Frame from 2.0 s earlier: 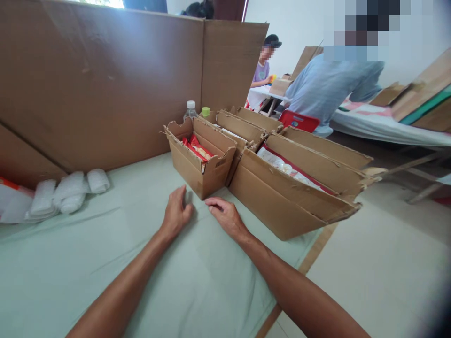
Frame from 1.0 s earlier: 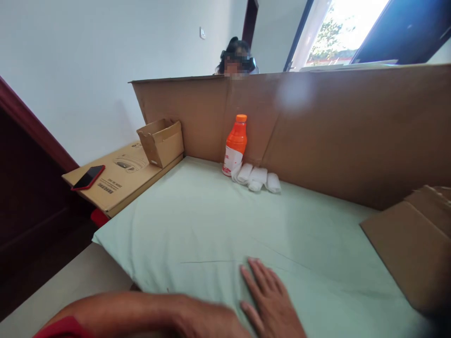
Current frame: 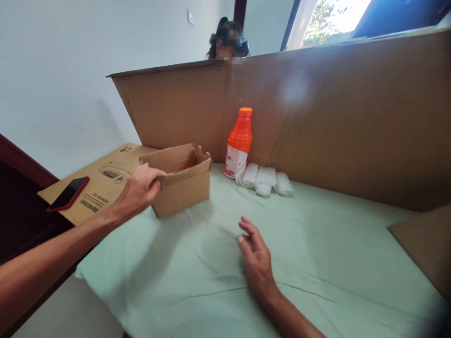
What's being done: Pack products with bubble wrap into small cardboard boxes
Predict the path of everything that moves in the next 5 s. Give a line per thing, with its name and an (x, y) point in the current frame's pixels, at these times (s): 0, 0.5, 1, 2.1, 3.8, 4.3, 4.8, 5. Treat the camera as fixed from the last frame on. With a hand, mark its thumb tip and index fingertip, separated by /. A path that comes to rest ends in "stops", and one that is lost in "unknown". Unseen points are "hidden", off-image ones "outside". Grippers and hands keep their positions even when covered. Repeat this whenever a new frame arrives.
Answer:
small cardboard box with red snack packets: (178, 181) (198, 249) (221, 220) (215, 219) hidden (236, 226) (230, 219) (232, 208)
bubble wrap piece: (284, 184) (284, 184) (284, 184) (360, 243) (388, 293) stops
left hand: (159, 179)/(167, 176) (139, 289)/(129, 238) (213, 249)/(202, 230) (210, 249)/(198, 234) unknown
right hand: (240, 237)/(237, 225) (274, 276)/(262, 263) (301, 263)/(276, 243) (382, 261)/(389, 263) (274, 194)/(273, 181) (313, 256)/(290, 241) (310, 264)/(285, 241) (336, 265)/(320, 248)

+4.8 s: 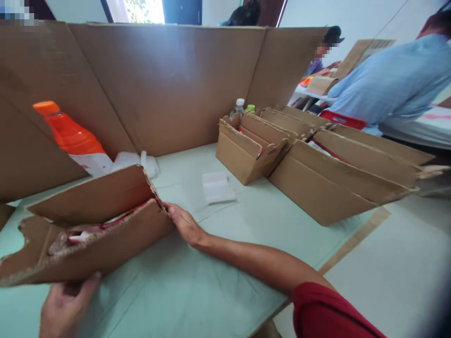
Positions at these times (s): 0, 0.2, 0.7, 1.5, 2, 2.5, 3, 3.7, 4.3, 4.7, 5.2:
small cardboard box with red snack packets: (88, 230) (95, 216) (102, 211) (102, 211) (102, 211) (102, 211) (102, 211) (102, 211) (102, 211) (102, 211) (98, 214)
bubble wrap piece: (218, 188) (218, 188) (210, 191) (197, 305) (199, 312) (193, 276) (180, 283) (185, 295) (183, 333) outside (189, 306)
left hand: (99, 271)/(85, 277) (97, 255)/(83, 250) (142, 299)/(122, 266) outside/(176, 336) outside (177, 293)/(181, 287) outside/(186, 310) (171, 329)/(172, 303) outside/(163, 301) outside/(154, 301) (85, 232)/(81, 209)
right hand: (167, 209)/(157, 205) (186, 195)/(179, 191) (212, 185)/(209, 186) (195, 225)/(198, 223) (200, 272)/(191, 272) (223, 322)/(209, 302) (213, 316)/(201, 307) (204, 321)/(193, 307) outside/(185, 325) outside/(184, 324) (194, 298)/(192, 292)

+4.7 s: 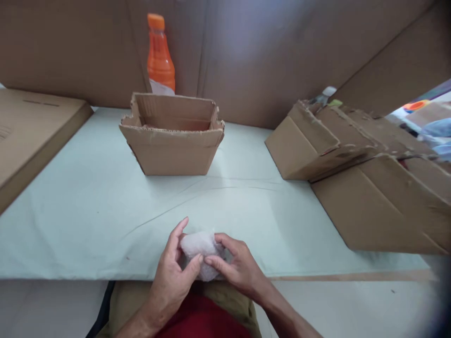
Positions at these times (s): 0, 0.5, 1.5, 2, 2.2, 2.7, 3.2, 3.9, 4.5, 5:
small cardboard box with red snack packets: (175, 135) (169, 137) (189, 204) (189, 201) (183, 189) (231, 209) (277, 209) (339, 209) (348, 208) (348, 208)
bubble wrap piece: (202, 252) (214, 236) (183, 189) (201, 182) (201, 182) (201, 182) (201, 182) (201, 182) (417, 201) outside
left hand: (201, 253)/(185, 220) (173, 139)/(173, 121) (170, 271)/(195, 254) (143, 234)/(118, 203) (164, 214)/(151, 196) (194, 223)/(184, 208) (262, 230)/(254, 199) (261, 251)/(267, 242) (257, 251)/(270, 244) (268, 240)/(269, 212)
right hand: (209, 256)/(208, 243) (222, 232)/(216, 230) (199, 192)/(199, 196) (251, 236)/(256, 200) (222, 224)/(227, 188) (280, 275)/(298, 217) unknown

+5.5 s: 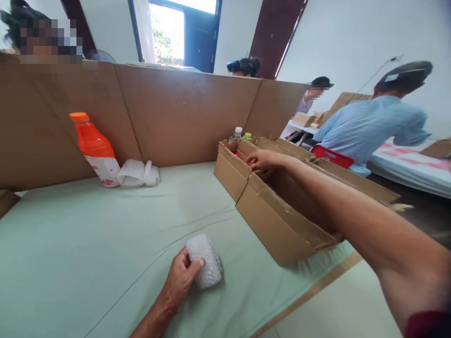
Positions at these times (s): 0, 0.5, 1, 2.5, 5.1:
bubble wrap piece: (204, 261) (206, 258) (204, 257) (156, 168) (156, 169)
bubble wrap piece: hidden hidden (238, 149) (169, 171) (168, 172)
left hand: (204, 256)/(204, 249) (205, 254)/(205, 248) (205, 256)/(204, 248) (165, 178)/(168, 170) (199, 238)/(198, 220)
right hand: (254, 165)/(248, 166) (245, 171)/(249, 170) (248, 145)/(244, 144) (175, 181)/(170, 171) unknown

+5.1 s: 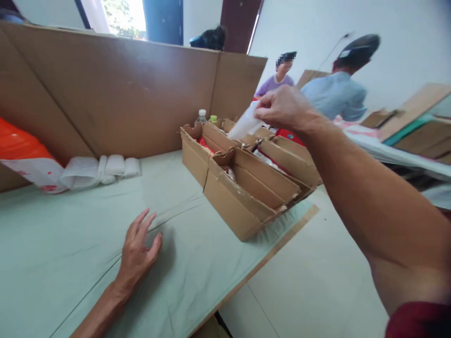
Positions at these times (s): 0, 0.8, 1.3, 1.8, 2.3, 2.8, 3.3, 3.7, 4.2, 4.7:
bubble wrap piece: hidden (152, 264) (143, 273) (84, 255) (92, 250) (69, 212) (84, 165) (83, 168) stops
bubble wrap piece: hidden hidden hidden (220, 96) (143, 162) (147, 163) stops
left hand: (159, 230)/(157, 213) (155, 268)/(152, 255) (142, 275)/(144, 254) (74, 259)/(84, 246) (78, 251)/(78, 241) (60, 211)/(53, 199) (93, 167)/(91, 157) (151, 220)/(152, 208) (193, 225)/(192, 215) (193, 225)/(193, 215)

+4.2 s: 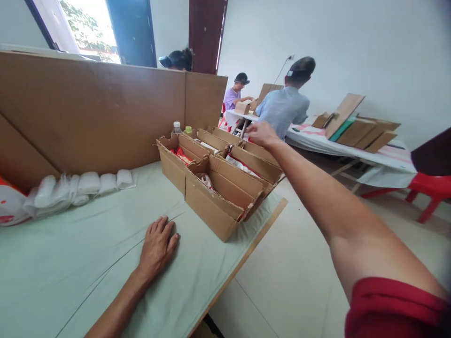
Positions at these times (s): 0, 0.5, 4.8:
left hand: (175, 234)/(174, 225) (175, 234)/(175, 224) (128, 228)/(134, 230)
right hand: (249, 135)/(243, 136) (253, 162)/(251, 163) (167, 86)/(176, 102)

